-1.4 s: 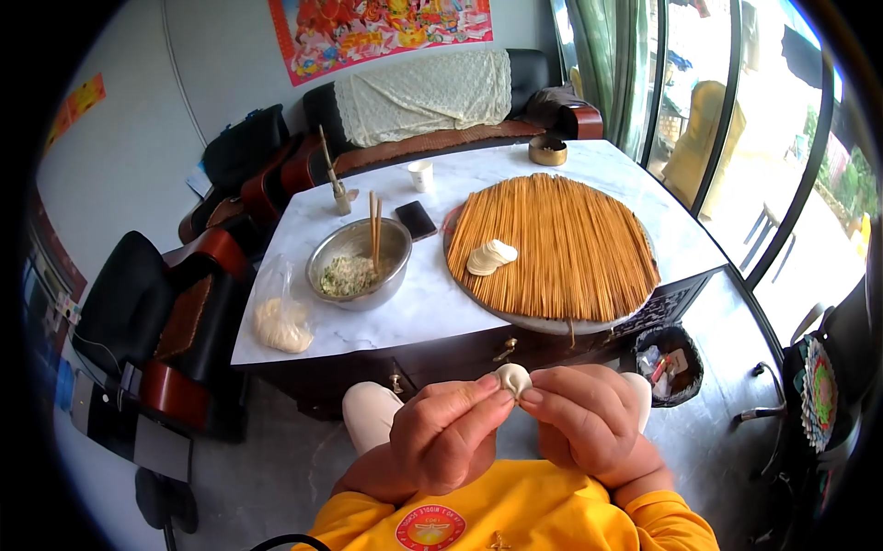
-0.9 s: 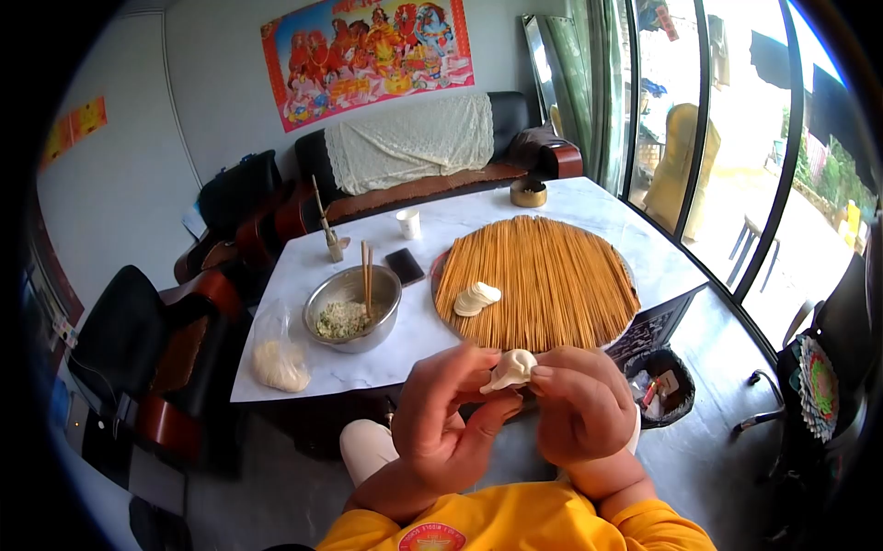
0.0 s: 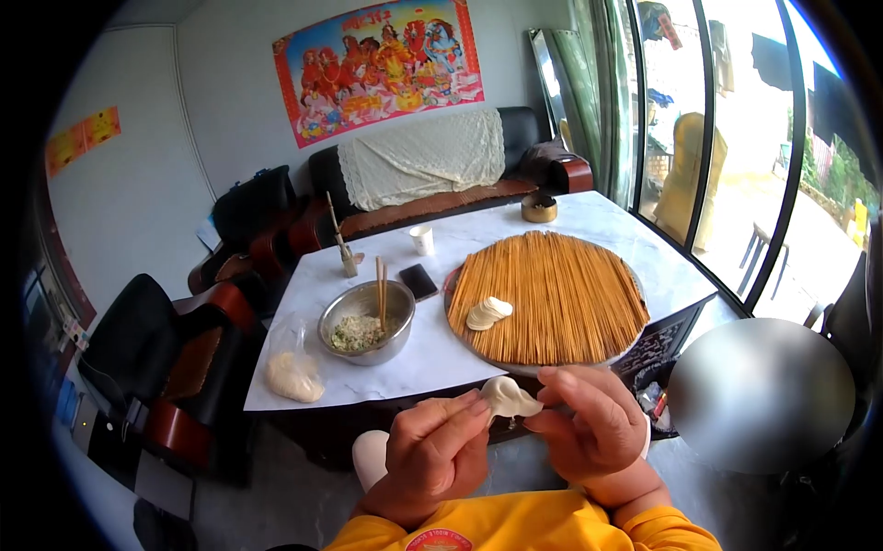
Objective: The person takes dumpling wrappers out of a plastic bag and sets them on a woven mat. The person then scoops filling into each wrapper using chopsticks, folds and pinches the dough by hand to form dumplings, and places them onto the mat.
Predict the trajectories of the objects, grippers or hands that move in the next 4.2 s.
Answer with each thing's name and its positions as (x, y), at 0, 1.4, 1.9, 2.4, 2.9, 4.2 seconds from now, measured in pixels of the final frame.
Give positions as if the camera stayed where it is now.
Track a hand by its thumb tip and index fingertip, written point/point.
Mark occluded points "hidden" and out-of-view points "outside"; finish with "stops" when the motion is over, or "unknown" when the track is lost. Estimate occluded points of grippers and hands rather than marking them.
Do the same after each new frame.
folded white dumpling: (508, 398) (499, 336) (485, 323) (478, 247) (468, 257) (472, 258)
left hand: (488, 409)/(483, 406) (506, 345)/(498, 330) (494, 331)/(487, 312) (476, 346)/(475, 329) (466, 345)/(466, 328) (299, 337)/(302, 336)
right hand: (523, 417)/(553, 377) (523, 343)/(520, 328) (499, 327)/(490, 309) (479, 247)/(483, 246) (470, 256)/(474, 253) (408, 303)/(407, 296)

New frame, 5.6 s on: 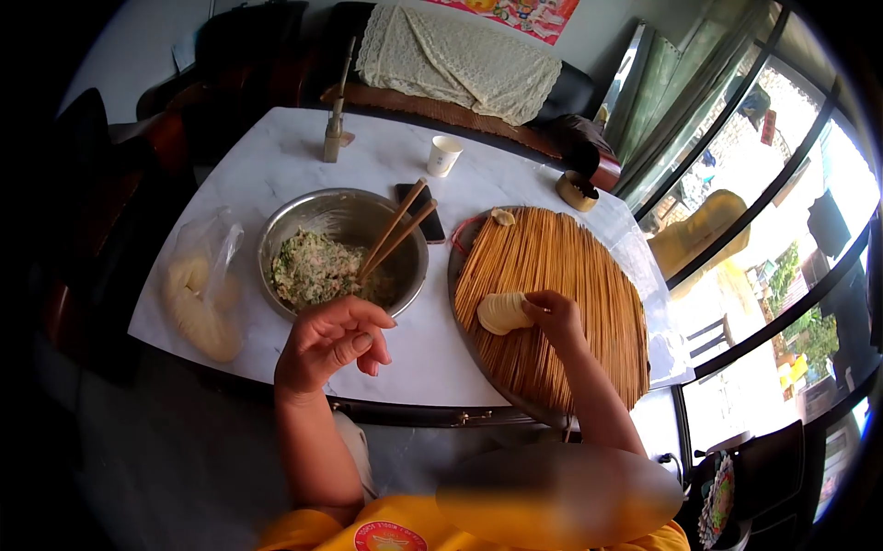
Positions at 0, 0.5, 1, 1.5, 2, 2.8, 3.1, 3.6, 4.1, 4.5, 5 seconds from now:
round dough dumpling wrapper: (520, 309) (539, 301) (463, 339) (250, 281) (251, 280) (258, 282) (257, 281) (257, 278) (256, 281) (254, 281) (264, 274)
pair of wooden chopsticks: (396, 233) (396, 233) (396, 233) (396, 230) (392, 256) (424, 261) (415, 278) (421, 268) (438, 249) (442, 245) (453, 237)
left hand: (368, 342)/(386, 325) (384, 361)/(402, 344) (466, 346)/(464, 326) (244, 278)/(250, 271) (260, 272)/(251, 266) (256, 278)/(252, 270) (257, 280)/(251, 269) (254, 276)/(248, 265) (249, 276)/(250, 269) (244, 280)/(250, 267) (260, 281)/(264, 257)
right hand: (525, 303)/(529, 296) (551, 291)/(543, 292) (497, 315)/(482, 315) (381, 234)/(387, 208) (351, 274)/(351, 270) (389, 258)/(397, 264) (380, 281)/(382, 280) (407, 252)/(411, 261) (432, 225)/(430, 231) (443, 215)/(437, 224) (477, 211)/(466, 221)

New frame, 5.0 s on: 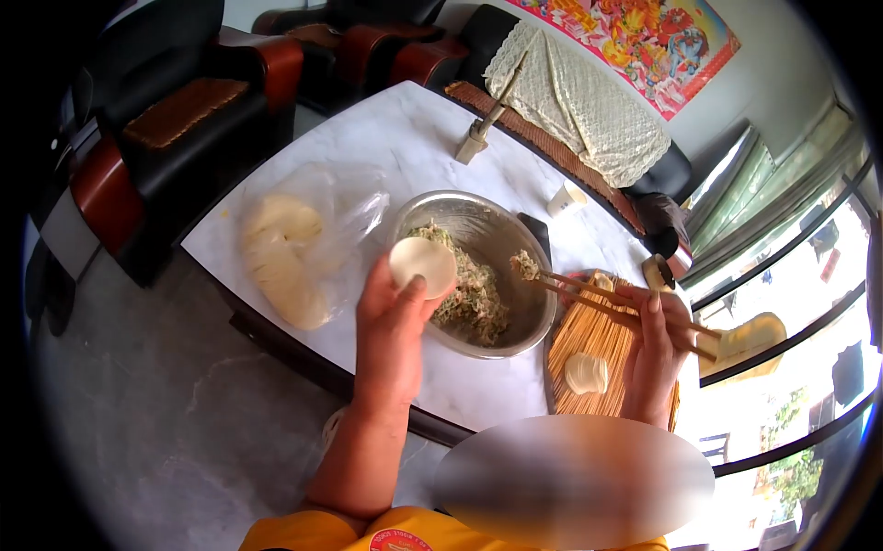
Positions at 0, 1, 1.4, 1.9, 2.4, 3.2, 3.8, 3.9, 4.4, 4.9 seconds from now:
round dough dumpling wrapper: (422, 267) (471, 289) (483, 292) (481, 292) (483, 294) (553, 461) outside outside outside outside
pair of wooden chopsticks: (621, 309) (531, 395) (600, 376) (614, 357) (618, 323) (571, 290) stops
left hand: (419, 274)/(424, 247) (469, 289)/(481, 272) (476, 290)/(488, 277) (474, 290)/(487, 277) (475, 290)/(489, 279) (539, 447)/(561, 442) (586, 548)/(591, 540) (586, 548)/(591, 539) outside/(586, 550) outside
right hand: (654, 296)/(638, 299) (509, 437)/(528, 430) (597, 416)/(609, 410) (667, 353)/(643, 353) (673, 326)/(656, 325) (636, 451)/(647, 430) outside outside outside outside

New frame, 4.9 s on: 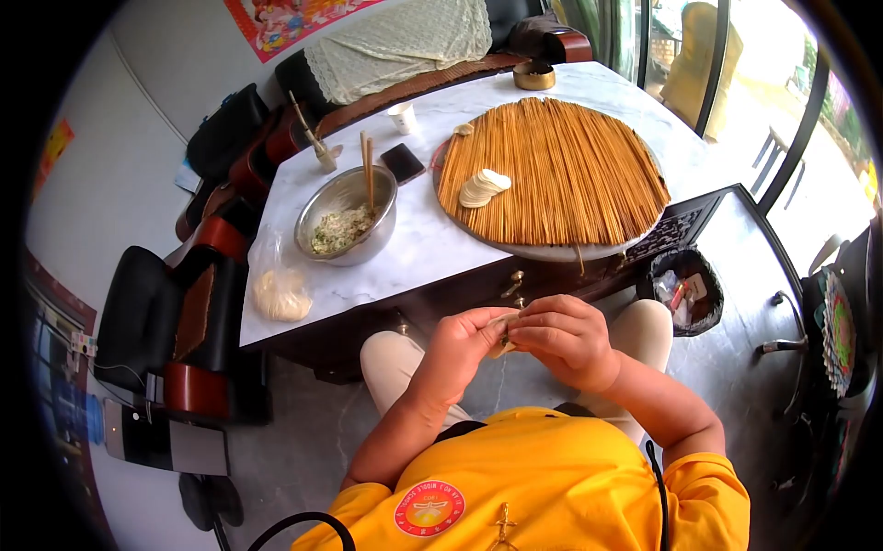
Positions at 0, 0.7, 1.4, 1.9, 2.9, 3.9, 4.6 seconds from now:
round dough dumpling wrapper: (504, 336) (512, 345) (506, 322) (481, 313) (486, 330) (502, 329) (497, 327)
left hand: (505, 321)/(522, 313) (510, 337)/(515, 292) (517, 340)/(507, 297) (455, 333)/(452, 300) (476, 344)/(473, 320) (491, 339)/(494, 318) (487, 339)/(488, 312)
right hand: (522, 346)/(520, 331) (530, 340)/(527, 322) (534, 313)/(532, 303) (513, 324)/(503, 289) (523, 332)/(520, 318) (528, 340)/(527, 317) (529, 339)/(532, 325)

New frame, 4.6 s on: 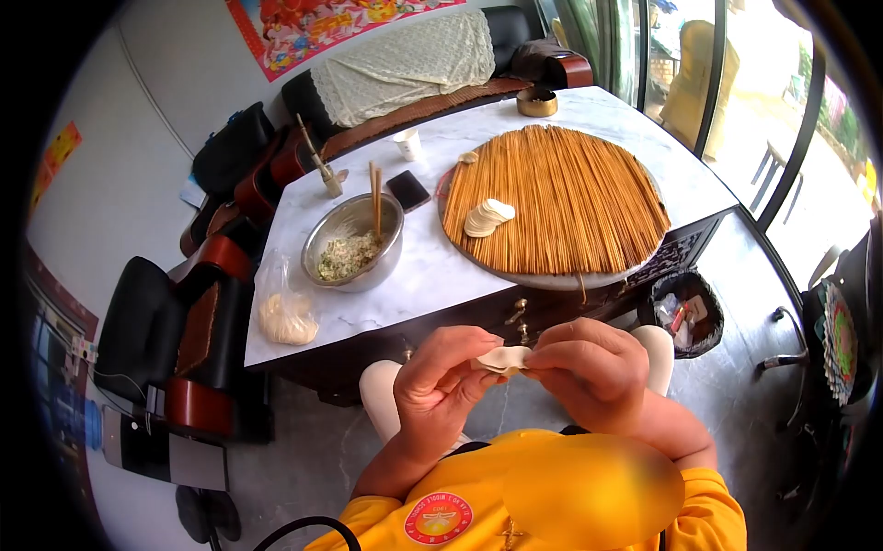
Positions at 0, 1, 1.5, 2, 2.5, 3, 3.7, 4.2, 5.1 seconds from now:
round dough dumpling wrapper: (505, 360) (501, 379) (503, 379) (499, 367) (493, 368) (494, 373) (491, 371) (493, 366) (503, 359)
left hand: (495, 371)/(497, 345) (491, 383)/(498, 364) (495, 386)/(502, 369) (489, 390)/(486, 361) (469, 380)/(472, 354) (470, 377)/(471, 361) (475, 373)/(477, 361) (483, 378)/(477, 359) (496, 382)/(486, 361)
right hand: (535, 370)/(538, 358) (536, 385)/(525, 371) (527, 389)/(520, 365) (522, 370)/(525, 356) (522, 370)/(522, 356) (525, 375)/(519, 361) (521, 377)/(503, 364) (517, 372)/(507, 354) (524, 375)/(514, 358)

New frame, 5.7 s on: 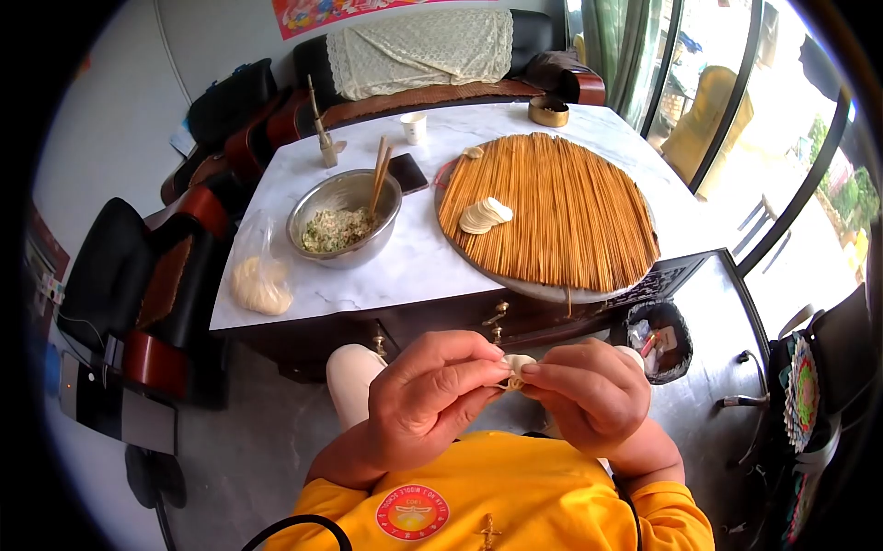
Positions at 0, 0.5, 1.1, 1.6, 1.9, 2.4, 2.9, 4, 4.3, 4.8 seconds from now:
round dough dumpling wrapper: (517, 371) (512, 372) (517, 382) (514, 405) (516, 414) (522, 395) (528, 349) (543, 250) (536, 242) (487, 230)
left hand: (494, 388)/(505, 366) (494, 382)/(496, 358) (506, 410)/(505, 410) (493, 424)/(512, 426) (498, 424)/(509, 433) (513, 407)/(506, 405) (525, 377)/(525, 320) (538, 269)/(496, 199) (535, 262)/(499, 193) (486, 242)/(455, 192)
right hand: (529, 388)/(533, 363) (529, 388)/(535, 365) (540, 416)/(532, 391) (544, 436)/(539, 416) (540, 442)/(539, 431) (543, 421)/(547, 410) (549, 370)/(577, 324) (556, 269)/(552, 243) (546, 270)/(541, 247) (502, 240)/(490, 207)

